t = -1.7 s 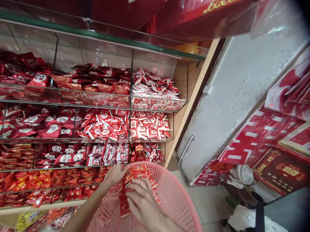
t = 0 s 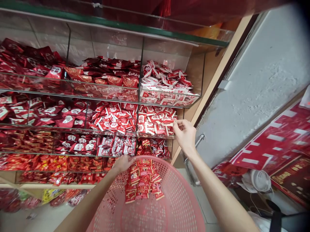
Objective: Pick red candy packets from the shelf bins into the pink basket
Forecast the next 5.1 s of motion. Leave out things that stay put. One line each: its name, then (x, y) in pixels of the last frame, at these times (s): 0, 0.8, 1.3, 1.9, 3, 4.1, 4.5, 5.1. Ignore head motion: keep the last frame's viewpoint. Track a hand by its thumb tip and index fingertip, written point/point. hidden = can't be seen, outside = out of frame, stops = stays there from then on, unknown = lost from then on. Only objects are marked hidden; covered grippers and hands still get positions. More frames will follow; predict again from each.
pink plastic basket: (147, 201) (146, 214) (146, 214) (144, 203) (146, 201) (147, 215) stops
red and white candy packet: (175, 124) (124, 216) (120, 210) stops
red and white candy packet: hidden hidden hidden hidden (159, 137) (136, 225) (132, 215) (132, 214)
right hand: (175, 124)/(173, 126) (131, 211)/(130, 212) (125, 220)/(119, 229) (125, 219)/(128, 217) (162, 136)/(160, 131) (136, 231)/(130, 221) (134, 215)/(131, 206) (131, 214)/(137, 209)

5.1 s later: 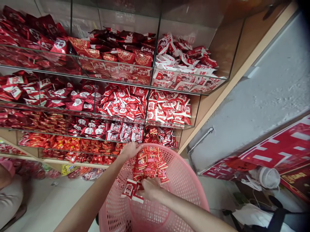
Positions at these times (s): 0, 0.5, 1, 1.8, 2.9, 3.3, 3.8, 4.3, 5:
pink plastic basket: (153, 195) (153, 190) (153, 184) (154, 178) (154, 178) (155, 179) (154, 179) (154, 179) (153, 184)
red and white candy packet: hidden hidden hidden hidden hidden hidden hidden (177, 115) (186, 111)
right hand: (138, 193)/(143, 189) (137, 188)/(141, 186) (169, 117)/(168, 117) (165, 110)/(166, 106) (168, 112)/(169, 106) (170, 114)/(165, 115) (170, 125)/(166, 115) (170, 122)/(167, 113) (183, 116)/(181, 108)

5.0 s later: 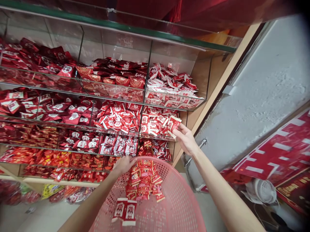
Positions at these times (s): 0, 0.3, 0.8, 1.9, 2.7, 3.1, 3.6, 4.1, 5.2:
pink plastic basket: (147, 202) (146, 210) (146, 212) (148, 205) (148, 213) (147, 213) (147, 212) (147, 204) (148, 201)
red and white candy packet: (173, 126) (139, 172) (139, 214) (141, 212) stops
red and white candy packet: hidden hidden hidden (173, 124) (142, 168) (122, 202) (120, 203) (120, 201) (120, 201)
right hand: (173, 130)/(171, 123) (138, 180)/(138, 168) (135, 220)/(140, 202) (173, 126)/(169, 125) (148, 161)/(147, 164) (126, 191)/(125, 193) (124, 196)/(121, 195) (139, 155)/(135, 155) (166, 126)/(167, 121)

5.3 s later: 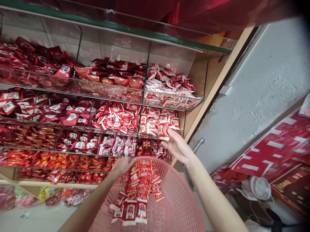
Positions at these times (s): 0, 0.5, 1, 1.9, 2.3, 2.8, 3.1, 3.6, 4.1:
pink plastic basket: (147, 202) (147, 207) (146, 212) (146, 203) (147, 201) (147, 204) (147, 210) (147, 214) (147, 214)
red and white candy packet: (164, 131) (146, 158) (130, 207) stops
red and white candy packet: hidden hidden hidden hidden (152, 123) (159, 128) (146, 156) (153, 206) (152, 207)
right hand: (166, 131)/(161, 129) (149, 159)/(147, 157) (127, 214)/(129, 208) (135, 182)/(142, 188) (154, 115)/(154, 118) (159, 122)/(161, 127) (156, 157)/(157, 160) (155, 195)/(155, 198) unknown

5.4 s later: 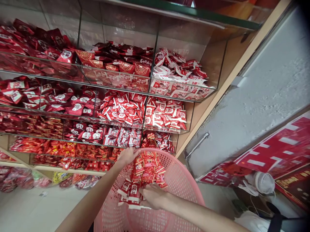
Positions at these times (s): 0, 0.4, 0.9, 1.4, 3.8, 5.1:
pink plastic basket: (150, 197) (151, 193) (151, 190) (152, 190) (151, 196) (151, 193)
red and white candy packet: hidden hidden (167, 118) (169, 118) (148, 192) (148, 192)
right hand: (142, 204)/(143, 197) (158, 133)/(157, 134) (166, 120)/(167, 117) (169, 117)/(167, 117) unknown

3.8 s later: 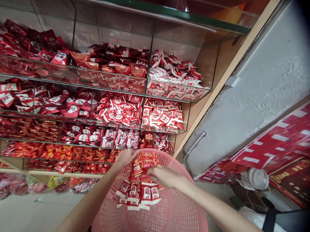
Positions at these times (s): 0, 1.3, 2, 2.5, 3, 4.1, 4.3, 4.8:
red and white candy packet: hidden (171, 115) (165, 183) (165, 189) (164, 195) stops
red and white candy packet: hidden hidden hidden hidden hidden (174, 112) (169, 120) (166, 183)

